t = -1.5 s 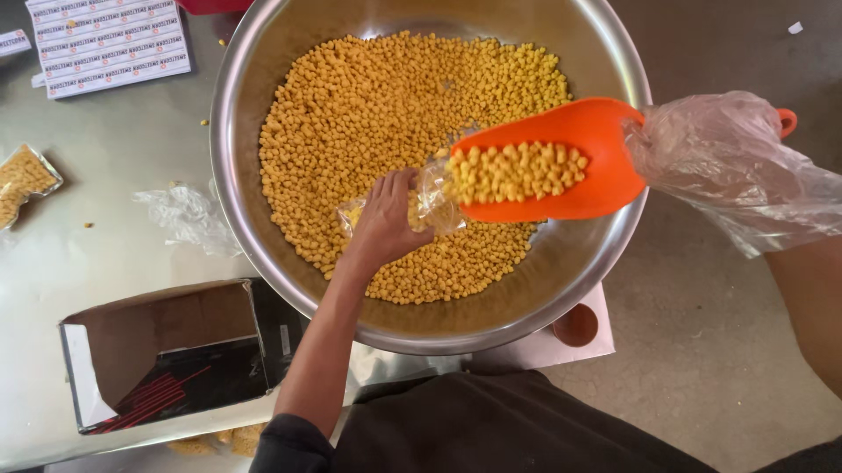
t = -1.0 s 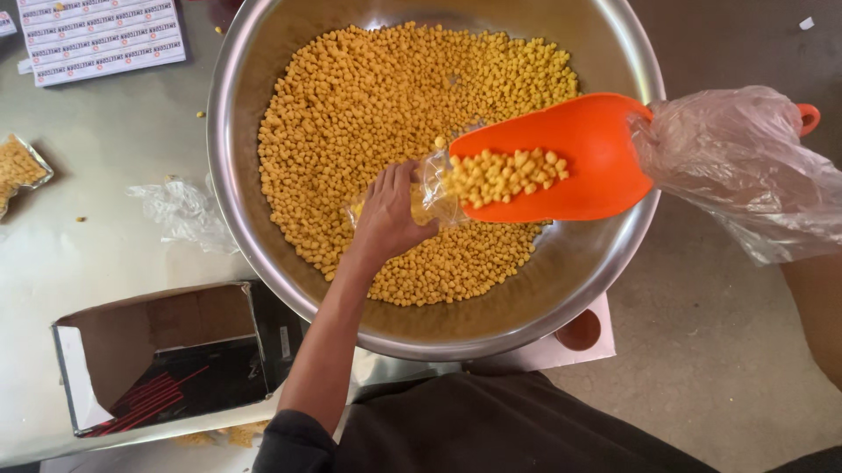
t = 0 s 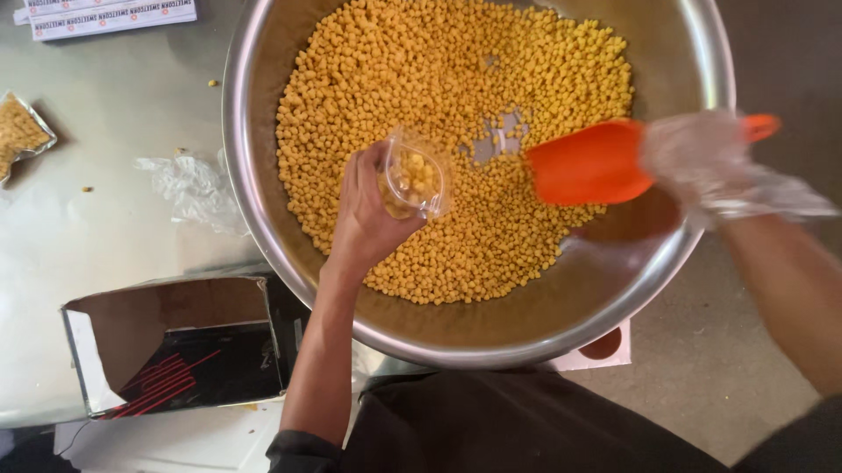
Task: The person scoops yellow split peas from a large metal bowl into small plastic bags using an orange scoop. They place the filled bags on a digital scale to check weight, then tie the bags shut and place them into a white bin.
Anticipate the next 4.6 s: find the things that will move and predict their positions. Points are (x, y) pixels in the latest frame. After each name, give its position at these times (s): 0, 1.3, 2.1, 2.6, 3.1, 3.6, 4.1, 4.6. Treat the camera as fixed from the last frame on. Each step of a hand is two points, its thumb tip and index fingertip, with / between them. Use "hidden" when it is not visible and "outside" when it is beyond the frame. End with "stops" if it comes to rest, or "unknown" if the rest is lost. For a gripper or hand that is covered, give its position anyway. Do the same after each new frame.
orange plastic scoop: (603, 163) (624, 181) (630, 172) (702, 126) (477, 178) stops
small clear plastic bag: (409, 180) (463, 201) (472, 192) (448, 188) (431, 237) (468, 260) (456, 270) (471, 253)
left hand: (425, 209)/(385, 139) (480, 229)/(461, 160) (501, 219)/(469, 149) (498, 205)/(433, 148) (475, 247)/(405, 215) (470, 260)/(471, 223) (475, 290)/(464, 236) (370, 310)/(349, 266)
right hand: (652, 101)/(639, 122) (740, 175)/(755, 195) (761, 171)/(780, 186) (766, 164)/(779, 172) (505, 272)/(503, 210) (500, 271)/(495, 218) (503, 332)/(495, 270) (505, 259)/(493, 237)

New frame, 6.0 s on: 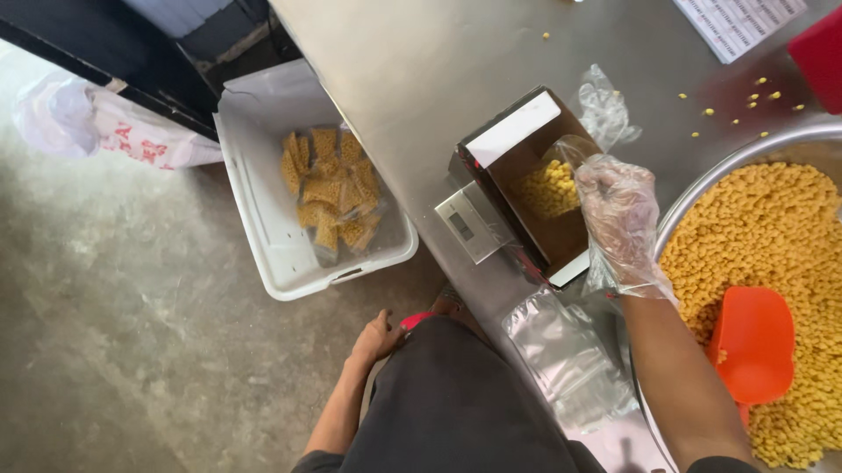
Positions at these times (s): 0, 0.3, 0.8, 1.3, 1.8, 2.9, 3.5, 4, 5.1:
orange plastic scoop: (753, 347) (753, 347) (753, 347) (753, 347) (753, 347) (757, 351) (709, 350) outside outside
small clear plastic bag: (553, 185) (558, 181) (558, 181) (558, 181) (559, 182) (666, 332) (683, 312) (703, 321) (722, 325)
left hand: (416, 319)/(396, 299) (406, 307)/(389, 301) (376, 284)/(386, 308) (372, 312)/(377, 316) (379, 304)/(380, 310) (665, 370)/(726, 295) (707, 354)/(770, 279) (706, 353)/(769, 303) (733, 358)/(797, 301)
right hand: (577, 167)/(577, 164) (596, 172)/(611, 156) (666, 176)/(680, 167) (645, 171)/(656, 163) (595, 176)/(617, 152) outside (799, 392)/(785, 399) outside outside

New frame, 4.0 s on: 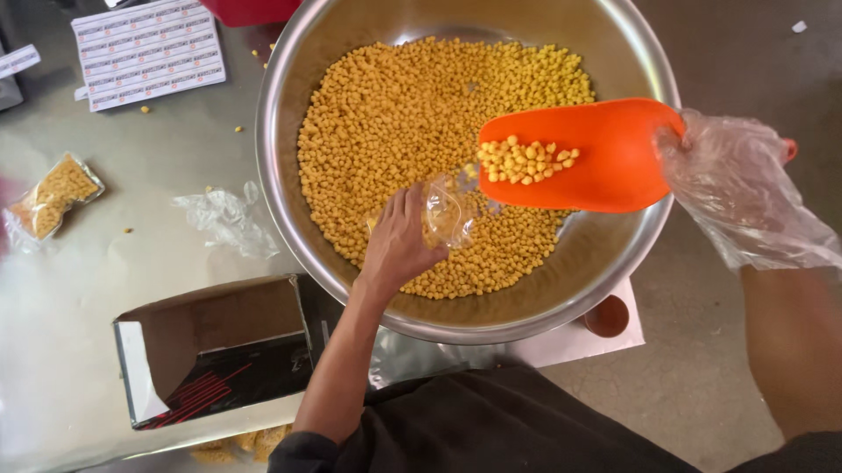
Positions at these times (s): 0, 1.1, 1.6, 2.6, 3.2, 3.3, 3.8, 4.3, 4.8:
orange plastic scoop: (589, 155) (607, 145) (460, 191) stops
small clear plastic bag: (434, 214) (448, 194) (425, 209) (233, 325) (233, 325) (233, 325) (233, 325) (222, 394) (392, 389)
left hand: (445, 248)/(415, 182) (458, 225)/(414, 167) (448, 242)/(356, 217) outside (286, 468)/(298, 464) (287, 466)/(300, 459) (352, 451)/(348, 444) outside/(206, 468) (363, 390)/(363, 365)
right hand: (658, 137)/(672, 129) (680, 143)/(700, 142) (442, 270)/(429, 215) (206, 309)/(182, 276) (210, 281)/(207, 258) (206, 281)/(205, 259) (228, 309)/(217, 275) (249, 407)/(239, 405) (410, 379)/(408, 351)

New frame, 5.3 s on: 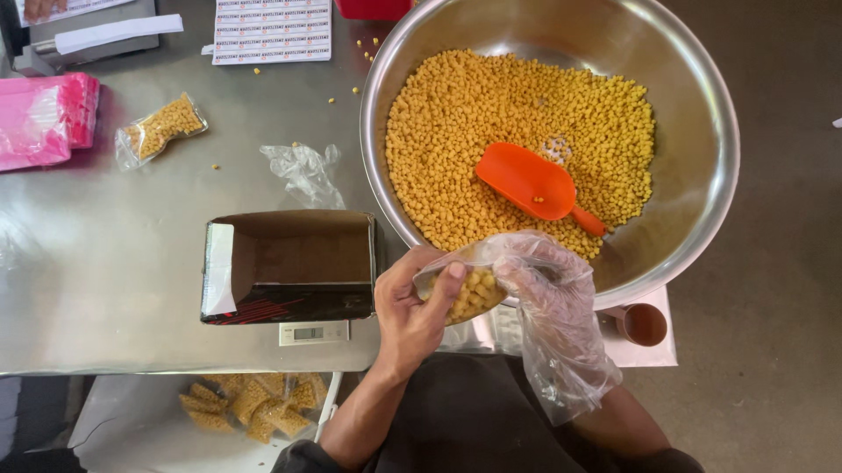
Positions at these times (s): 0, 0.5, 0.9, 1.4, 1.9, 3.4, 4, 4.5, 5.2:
small clear plastic bag: (468, 290) (462, 290) (464, 311) (448, 326) (476, 322) hidden hidden hidden hidden
small clear plastic bag: hidden hidden hidden hidden hidden hidden (497, 332) (512, 361) (538, 367)
left hand: (458, 263)/(457, 261) (450, 265)/(463, 255) (433, 263)/(465, 258) (453, 303)/(447, 294) (464, 327)/(443, 330) (521, 317)/(493, 291) (513, 314)/(505, 323) (538, 362)/(521, 366) (539, 355)/(517, 369)
right hand: (502, 265)/(501, 244) (495, 276)/(495, 256) (518, 264)/(494, 262) (471, 308)/(473, 297) (523, 319)/(534, 318) (560, 317)/(563, 315) (570, 340)/(565, 335) (539, 352)/(539, 355) (557, 353)/(550, 341)

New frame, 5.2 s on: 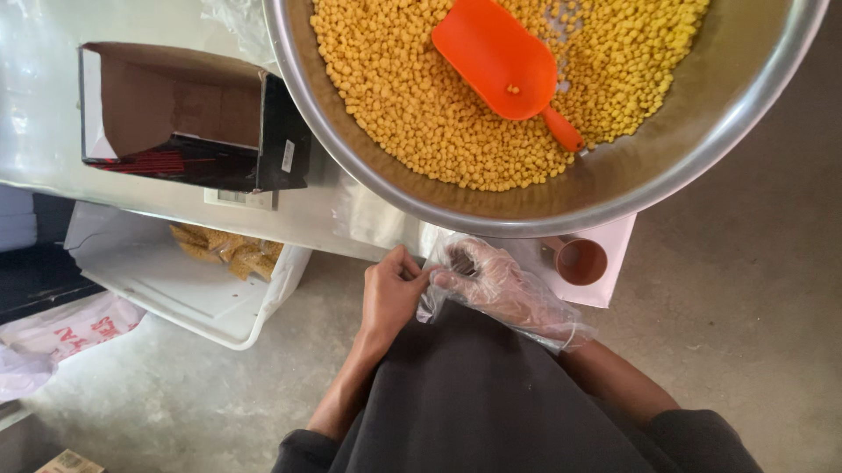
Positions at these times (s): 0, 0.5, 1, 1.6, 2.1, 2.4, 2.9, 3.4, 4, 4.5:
orange plastic scoop: (497, 60) (497, 60) (497, 60) (497, 60) (497, 60) (497, 60) (497, 60) (497, 60) (484, 66) (501, 148)
small clear plastic bag: (429, 282) (424, 289) (443, 281) (423, 264) (421, 263) (420, 258) (404, 283) (377, 267) (393, 241) (392, 241)
left hand: (440, 270)/(414, 279) (479, 287)/(447, 288) (477, 302)/(452, 298) (450, 277)/(452, 253) (460, 291)/(462, 253) (452, 290)/(457, 253) (447, 314)/(455, 248) (439, 289)/(433, 233) (415, 263)/(396, 202) (410, 264)/(404, 203)
right hand: (441, 275)/(453, 259) (459, 253)/(448, 252) (452, 296)/(452, 300) (441, 274)/(432, 277) (430, 247)/(401, 246) (401, 242)/(374, 244) (434, 286)/(418, 279) (435, 285)/(427, 277) (526, 84)/(527, 84) (523, 116)/(537, 111)

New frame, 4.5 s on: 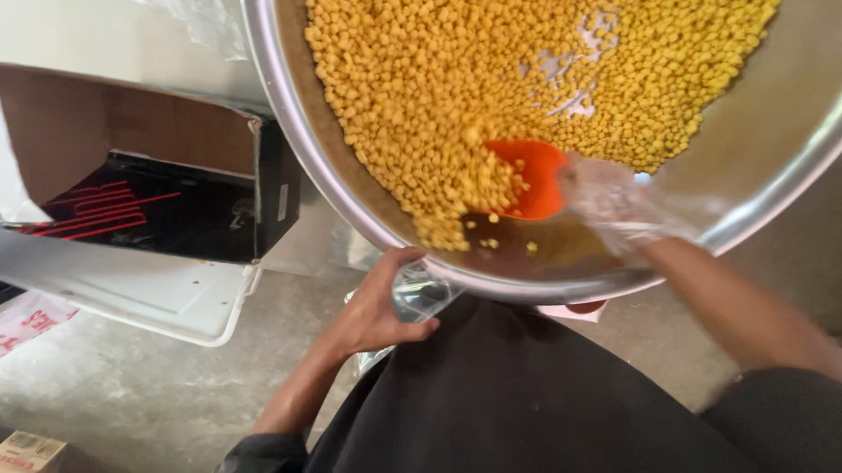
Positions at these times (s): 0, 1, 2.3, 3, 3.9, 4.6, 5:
orange plastic scoop: (518, 180) (701, 128) (758, 105) (806, 75) (702, 112) (769, 116) (624, 141)
small clear plastic bag: (410, 300) (454, 132) (533, 129) (551, 102) (495, 107) (531, 111) (498, 117)
left hand: (433, 327)/(420, 252) (515, 167)/(523, 73) (568, 164)/(591, 30) (570, 142)/(544, 22) (505, 151)/(502, 50) (543, 145)/(522, 42) (537, 144)/(471, 56)
right hand: (552, 157)/(564, 147) outside outside outside (836, 126)/outside outside (679, 168)/(729, 97)

